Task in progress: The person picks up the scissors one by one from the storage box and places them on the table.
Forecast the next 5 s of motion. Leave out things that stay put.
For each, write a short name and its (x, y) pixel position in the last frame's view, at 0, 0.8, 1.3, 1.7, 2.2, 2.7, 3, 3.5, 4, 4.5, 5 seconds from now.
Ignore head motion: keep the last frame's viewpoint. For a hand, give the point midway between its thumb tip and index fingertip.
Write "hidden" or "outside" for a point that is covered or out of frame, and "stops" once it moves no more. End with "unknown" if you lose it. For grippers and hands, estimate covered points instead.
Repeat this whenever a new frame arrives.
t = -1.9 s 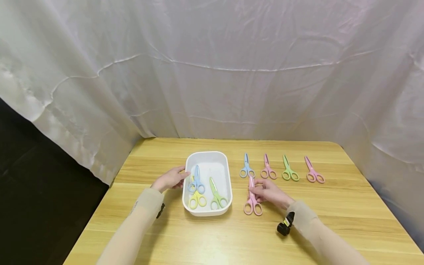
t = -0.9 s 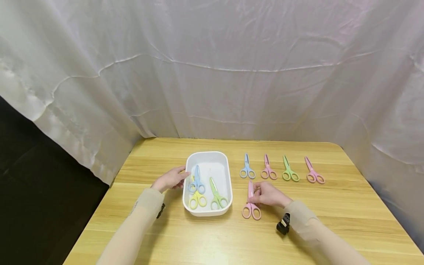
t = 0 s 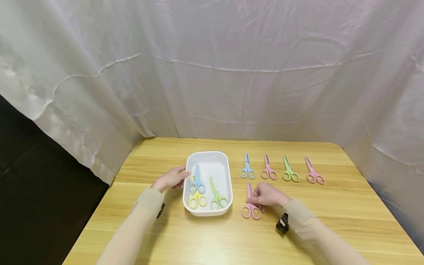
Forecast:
pink scissors: (250, 203) (250, 204) (250, 204) (250, 190) stops
right hand: (253, 203) (253, 203) (252, 198) (248, 189) (237, 179) (219, 169) (212, 162) (206, 155) (203, 153) (204, 153) (200, 161)

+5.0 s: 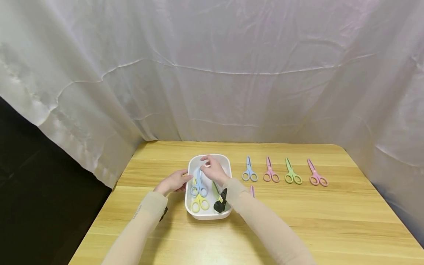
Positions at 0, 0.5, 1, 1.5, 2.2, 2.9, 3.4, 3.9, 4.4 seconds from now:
right hand: (202, 164) (201, 171) (199, 175) (198, 177) (200, 174) (200, 175) (200, 176) (198, 180) (198, 183)

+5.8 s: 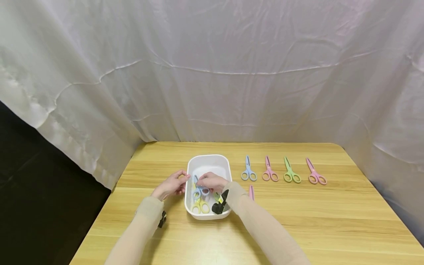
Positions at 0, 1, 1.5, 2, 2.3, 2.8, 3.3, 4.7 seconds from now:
blue scissors: (199, 188) (200, 183) (201, 178) (200, 174) (204, 173) (214, 171) (228, 171) (252, 183)
right hand: (198, 186) (200, 184) (199, 177) (198, 174) (202, 172) (212, 169) (227, 169) (250, 181)

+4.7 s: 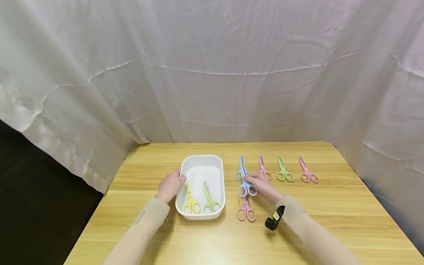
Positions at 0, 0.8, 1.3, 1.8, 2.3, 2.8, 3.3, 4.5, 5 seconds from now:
blue scissors: (245, 183) (258, 188) (264, 193) (267, 195) (268, 198) (268, 200) (271, 201) stops
right hand: (244, 181) (256, 186) (262, 189) (266, 191) (268, 194) (271, 196) stops

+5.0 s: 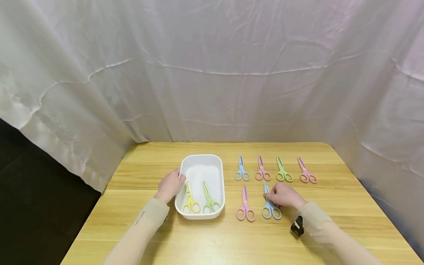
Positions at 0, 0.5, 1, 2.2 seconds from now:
right hand: (270, 199) (270, 199) (271, 196) (248, 186)

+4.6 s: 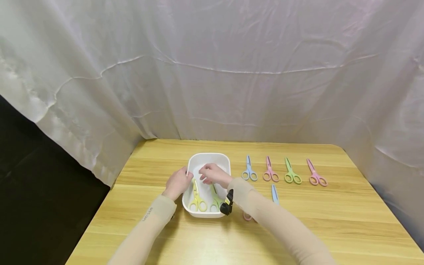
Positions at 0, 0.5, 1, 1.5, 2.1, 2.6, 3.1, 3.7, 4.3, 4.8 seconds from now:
left hand: (192, 172) (191, 172) (192, 172) (192, 172) (191, 175) (191, 180) stops
right hand: (201, 173) (201, 186) (200, 191) (199, 194) (198, 193) (195, 194) (190, 194) stops

